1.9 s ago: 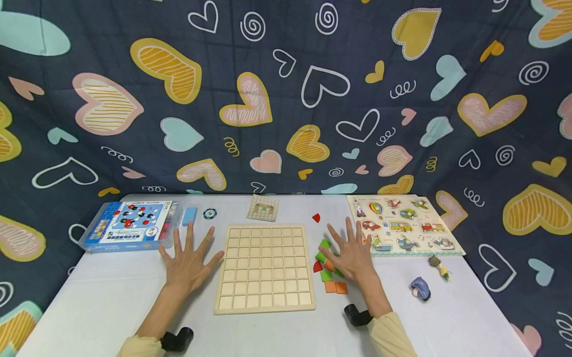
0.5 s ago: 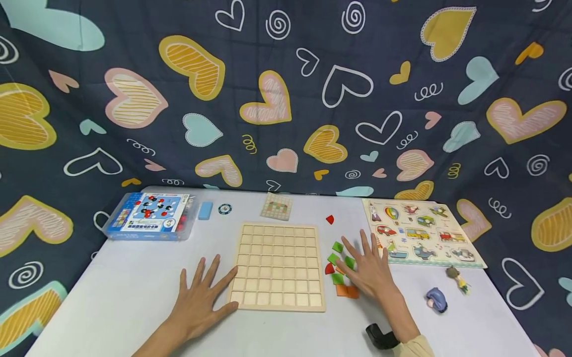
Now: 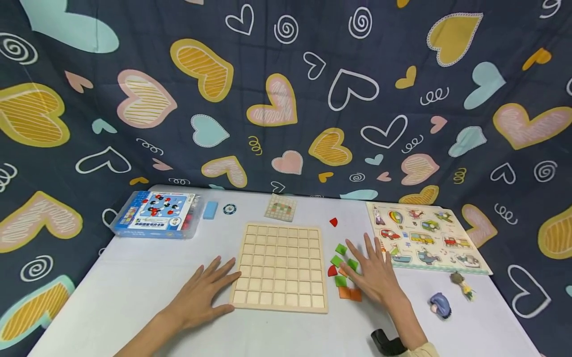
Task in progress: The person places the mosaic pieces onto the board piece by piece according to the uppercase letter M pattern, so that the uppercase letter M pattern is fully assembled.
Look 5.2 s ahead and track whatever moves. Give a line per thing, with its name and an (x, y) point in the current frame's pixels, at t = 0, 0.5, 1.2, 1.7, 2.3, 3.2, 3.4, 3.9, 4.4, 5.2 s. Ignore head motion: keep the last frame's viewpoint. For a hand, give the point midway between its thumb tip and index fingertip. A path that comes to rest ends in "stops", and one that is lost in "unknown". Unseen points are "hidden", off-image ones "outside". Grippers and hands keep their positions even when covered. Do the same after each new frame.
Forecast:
red quarter-circle mosaic piece: (333, 222) (333, 222) (333, 221) (337, 215) (336, 212) (331, 215) (329, 217) (311, 226) (292, 233) (264, 249)
right hand: (340, 253) (335, 237) (330, 219) (337, 215) (335, 212) (331, 214) (327, 217) (310, 226) (292, 234) (263, 250)

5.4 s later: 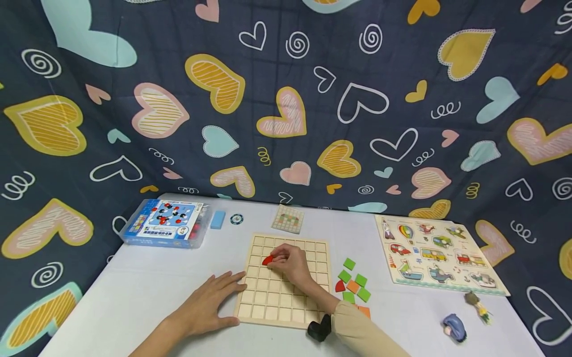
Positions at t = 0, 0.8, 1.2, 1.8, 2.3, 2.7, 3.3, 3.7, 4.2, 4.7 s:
green square mosaic piece: (364, 295) (364, 295) (364, 295) (364, 295) (364, 295) (364, 294) (366, 293) (366, 287) (353, 278) (327, 270)
right hand: (266, 261) (280, 260) (323, 261) (366, 287) (364, 295) (367, 294) (368, 291) (369, 287) (355, 278) (329, 269)

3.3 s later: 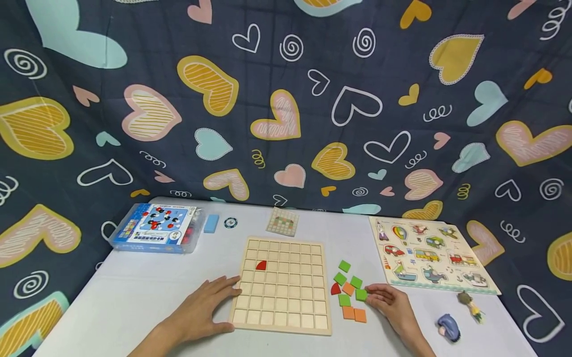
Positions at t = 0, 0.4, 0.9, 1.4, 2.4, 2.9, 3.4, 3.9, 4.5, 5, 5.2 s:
green square mosaic piece: (361, 295) (362, 289) (348, 281) (323, 272) (283, 266) (277, 265) (272, 266) stops
right hand: (364, 293) (364, 289) (350, 281) (325, 271) (283, 264) (277, 265) (274, 264) (310, 267) (354, 283) (361, 314) (361, 313)

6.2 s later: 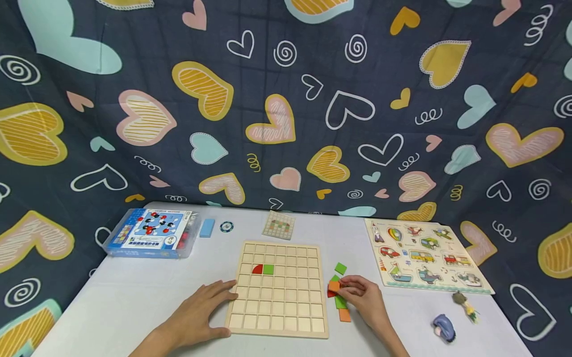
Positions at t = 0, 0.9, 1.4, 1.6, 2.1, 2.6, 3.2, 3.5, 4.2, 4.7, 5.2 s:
orange square mosaic piece: (333, 287) (287, 270) (280, 270) stops
green square mosaic piece: (352, 284) (352, 284) (352, 284) (352, 284) (352, 284) (352, 284) (352, 283) (352, 280) (339, 272) (316, 271) (298, 271)
right hand: (335, 287) (288, 269) (282, 267) (286, 268) (338, 283) (354, 285) (353, 285) (354, 282) (341, 274) (317, 272) (299, 272)

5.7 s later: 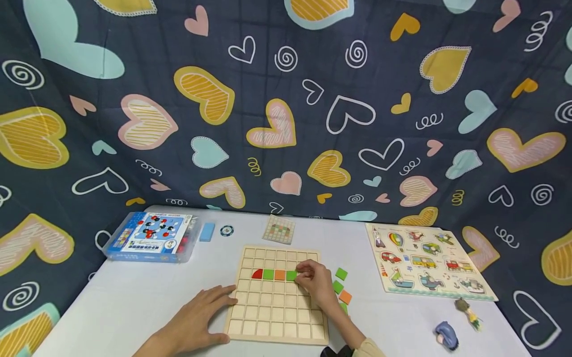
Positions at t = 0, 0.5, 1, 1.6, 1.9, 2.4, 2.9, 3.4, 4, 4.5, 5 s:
red quarter-circle mosaic piece: (332, 297) (332, 297) (332, 297) (327, 284) (326, 268) (335, 251) (336, 250) (337, 255) (327, 264) (312, 275) (303, 276)
right hand: (292, 275) (315, 275) (333, 294) (326, 286) (321, 271) (336, 248) (335, 251) (335, 257) (325, 267) (311, 277) (302, 277)

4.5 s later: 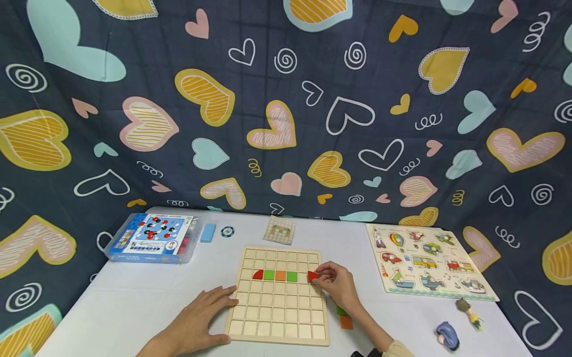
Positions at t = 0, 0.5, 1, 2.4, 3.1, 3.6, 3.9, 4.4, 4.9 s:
green square mosaic piece: (342, 274) (342, 274) hidden (343, 269) (342, 267) (334, 267) (327, 270) (306, 277) (284, 282)
right hand: (311, 278) (303, 278) (310, 277) (343, 270) (344, 267) (336, 268) (329, 270) (309, 277) (287, 282)

